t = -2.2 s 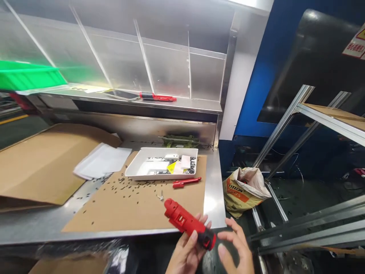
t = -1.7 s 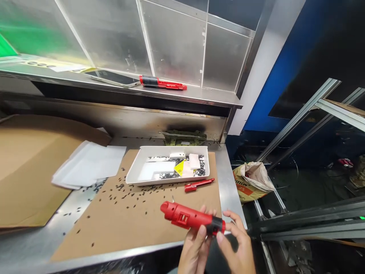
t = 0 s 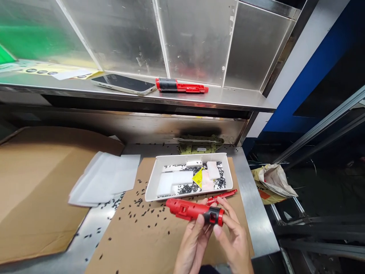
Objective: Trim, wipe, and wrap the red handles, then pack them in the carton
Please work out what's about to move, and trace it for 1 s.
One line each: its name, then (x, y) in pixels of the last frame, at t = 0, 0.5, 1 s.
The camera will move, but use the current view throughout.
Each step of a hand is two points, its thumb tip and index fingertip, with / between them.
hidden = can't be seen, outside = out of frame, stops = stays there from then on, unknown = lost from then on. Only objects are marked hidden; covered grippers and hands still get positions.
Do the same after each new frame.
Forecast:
red handle with black grip: (195, 212) (204, 210) (206, 212)
left hand: (200, 213)/(204, 200) (207, 211)/(210, 202) (207, 211)/(211, 200)
right hand: (215, 226)/(211, 214) (214, 223)/(213, 215) (217, 225)/(215, 224)

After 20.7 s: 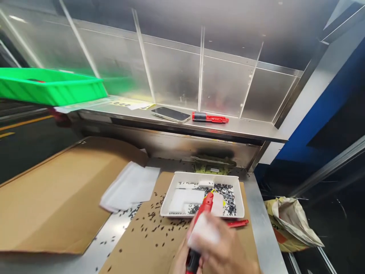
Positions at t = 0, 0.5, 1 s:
red handle with black grip: (199, 228) (207, 252) (213, 259)
small white wiping pad: (203, 231) (233, 204) (226, 232)
left hand: (196, 232)/(200, 222) (200, 238)/(211, 268) (209, 244)/outside
right hand: (209, 242)/(197, 227) (225, 241)/(211, 231) (235, 245)/(219, 228)

